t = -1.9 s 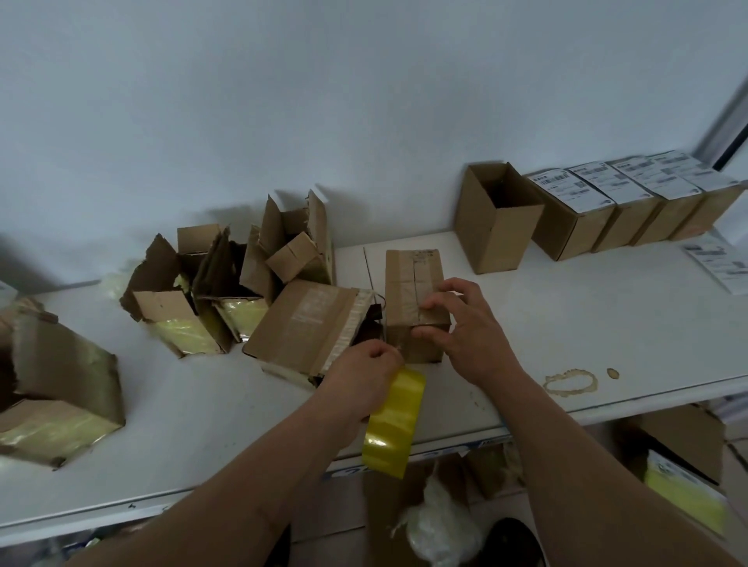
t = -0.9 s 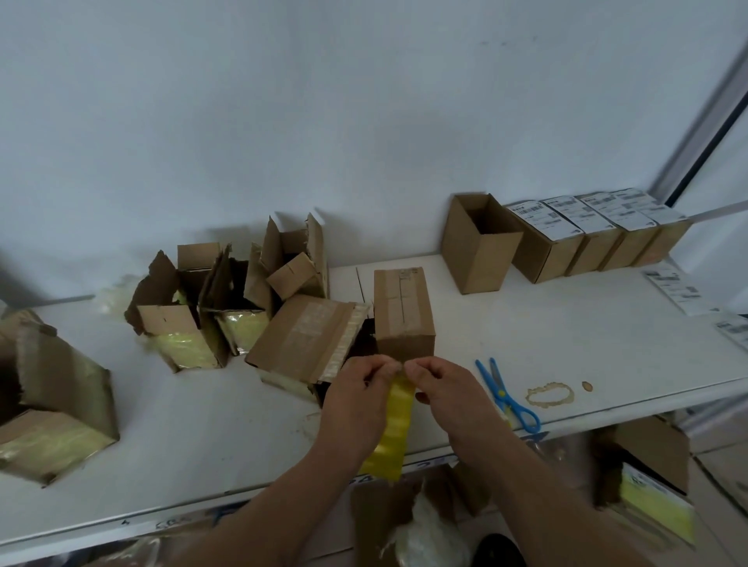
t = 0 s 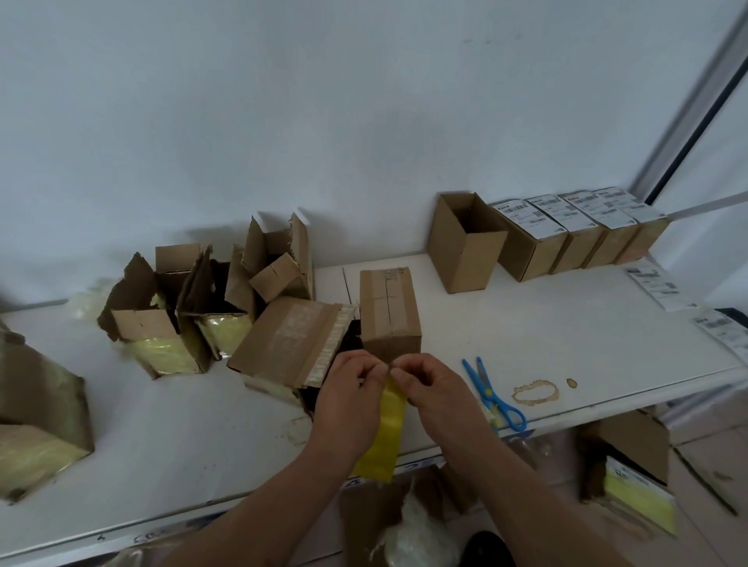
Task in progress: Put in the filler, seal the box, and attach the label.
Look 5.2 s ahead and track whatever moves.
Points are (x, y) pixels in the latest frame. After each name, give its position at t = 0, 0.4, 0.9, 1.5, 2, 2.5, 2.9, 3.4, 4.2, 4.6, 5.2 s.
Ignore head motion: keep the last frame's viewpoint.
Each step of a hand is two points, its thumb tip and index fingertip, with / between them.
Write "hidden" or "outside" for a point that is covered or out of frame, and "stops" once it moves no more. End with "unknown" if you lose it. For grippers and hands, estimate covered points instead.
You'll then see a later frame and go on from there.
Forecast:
yellow tape roll: (383, 433) (384, 434) (358, 440) (195, 427) (218, 423) stops
white shipping label: (659, 286) (659, 286) (659, 286) (659, 286) (659, 286) (659, 286) (659, 286) (656, 283) (654, 276) (664, 280) (655, 271)
left hand: (380, 361)/(388, 369) (383, 364)/(388, 367) (368, 369)/(374, 375) (262, 421)/(263, 409) (440, 389)/(421, 370) (612, 336)/(585, 330) (657, 317)/(638, 320) (656, 294)/(639, 295) (642, 290)/(626, 291) (643, 291)/(628, 291) (622, 284)/(608, 286)
right hand: (395, 368)/(391, 365) (398, 363)/(389, 374) (379, 363)/(370, 374) (362, 399)/(360, 412) (458, 394)/(454, 385) (634, 346)/(627, 340) (707, 328)/(711, 321) (666, 289)/(683, 292) (643, 287)/(680, 286) (657, 292)/(678, 287) (672, 276)/(669, 274)

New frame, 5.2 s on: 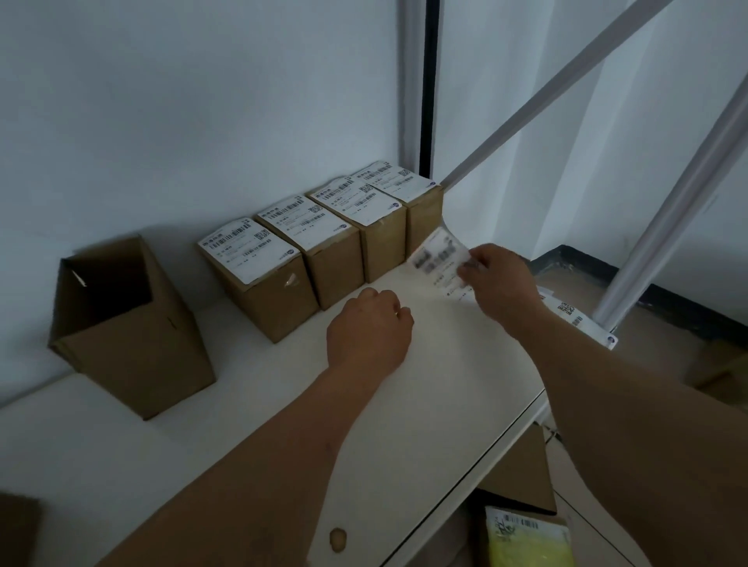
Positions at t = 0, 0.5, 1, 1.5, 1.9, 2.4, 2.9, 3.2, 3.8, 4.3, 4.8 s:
white shipping label: (445, 262) (339, 312) outside outside outside outside outside outside outside outside outside
left hand: (402, 301)/(395, 304) (259, 361)/(257, 365) outside outside outside outside outside outside outside outside outside
right hand: (464, 264)/(462, 260) (371, 304)/(360, 310) outside outside outside outside outside outside outside outside outside

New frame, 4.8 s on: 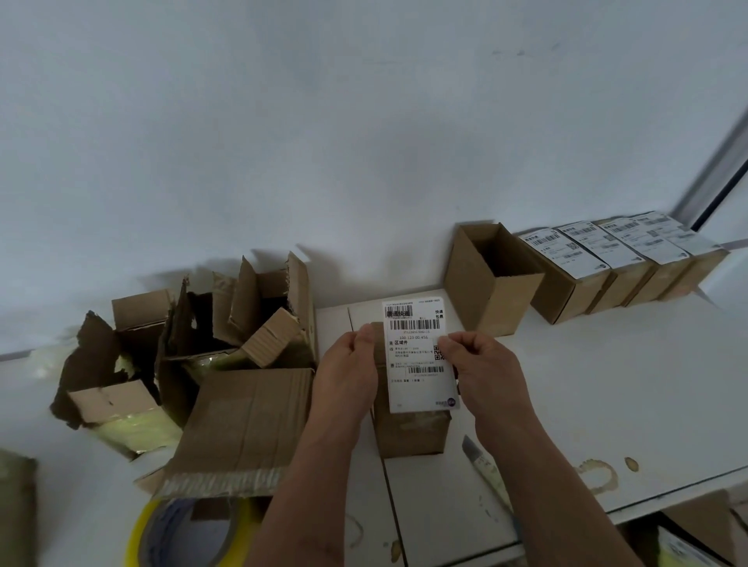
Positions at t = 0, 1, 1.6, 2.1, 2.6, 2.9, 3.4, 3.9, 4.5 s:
left hand: (362, 320)/(381, 335) (375, 345)/(376, 341) (386, 376)/(376, 367) (393, 377)/(386, 368) (393, 381)/(384, 369) (390, 381)/(385, 374) (392, 387)/(387, 383) (390, 383)/(387, 379) (388, 383)/(386, 364)
right hand: (444, 335)/(443, 342) (432, 341)/(435, 346) (431, 341)/(440, 342) (400, 308)/(435, 292) (391, 322)/(408, 314) (401, 349)/(436, 320) (387, 420)/(432, 343) (410, 349)/(431, 327) (383, 313)/(422, 321)

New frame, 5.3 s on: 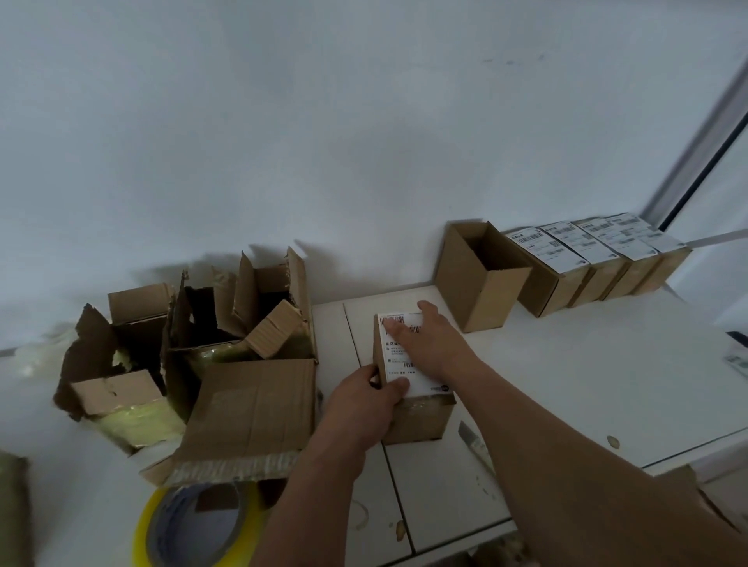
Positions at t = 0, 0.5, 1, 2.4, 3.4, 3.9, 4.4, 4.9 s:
small sealed cardboard box: (414, 376) (415, 379) (417, 381) (455, 393) outside outside outside outside
white shipping label: (410, 354) (413, 360) (423, 365) (493, 384) outside outside outside outside
left hand: (403, 372)/(401, 365) (401, 373)/(401, 368) (404, 369)/(399, 373) (409, 381)/(416, 389) (679, 350)/(662, 346) (697, 324)/(684, 322) (702, 310)/(687, 306) (701, 313)/(686, 309)
right hand: (387, 318)/(419, 300) (406, 330)/(423, 329) (418, 354)/(422, 365) (448, 369)/(444, 380) (741, 314)/(726, 341) (737, 293)/(722, 311) (747, 288)/(742, 305) (744, 283)/(727, 302)

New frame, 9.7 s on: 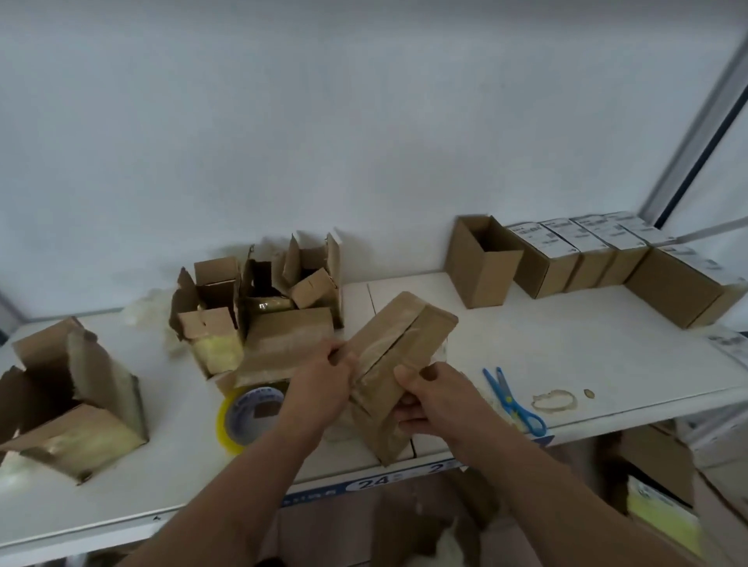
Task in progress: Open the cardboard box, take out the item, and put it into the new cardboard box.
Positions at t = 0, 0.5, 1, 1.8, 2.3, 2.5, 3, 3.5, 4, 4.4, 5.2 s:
worn taped cardboard box: (392, 372) (388, 352) (389, 363) (407, 353) (410, 351) (408, 352) (428, 349) (470, 349) (479, 327) stops
cream utility knife: (497, 409) (474, 392) (474, 383) (494, 295) (478, 303) (482, 308) (524, 307) (540, 318) (586, 326) (578, 322) (573, 348)
left hand: (349, 347)/(352, 340) (403, 372)/(350, 320) (382, 396)/(348, 325) (414, 389)/(399, 309) (413, 391)/(400, 311) (415, 391)/(398, 311) (439, 344)/(399, 307) (426, 371)/(420, 317) (462, 350)/(413, 315) (457, 349)/(416, 321) (458, 346)/(419, 320)
right hand: (394, 366)/(394, 386) (462, 362)/(466, 378) (476, 393)/(480, 384) (471, 298)/(467, 300) (463, 308)/(454, 299) (466, 315)/(456, 305) (507, 312)/(496, 307) (523, 320)/(514, 317) (567, 324)/(558, 320) (555, 320)/(549, 313) (548, 349)/(549, 343)

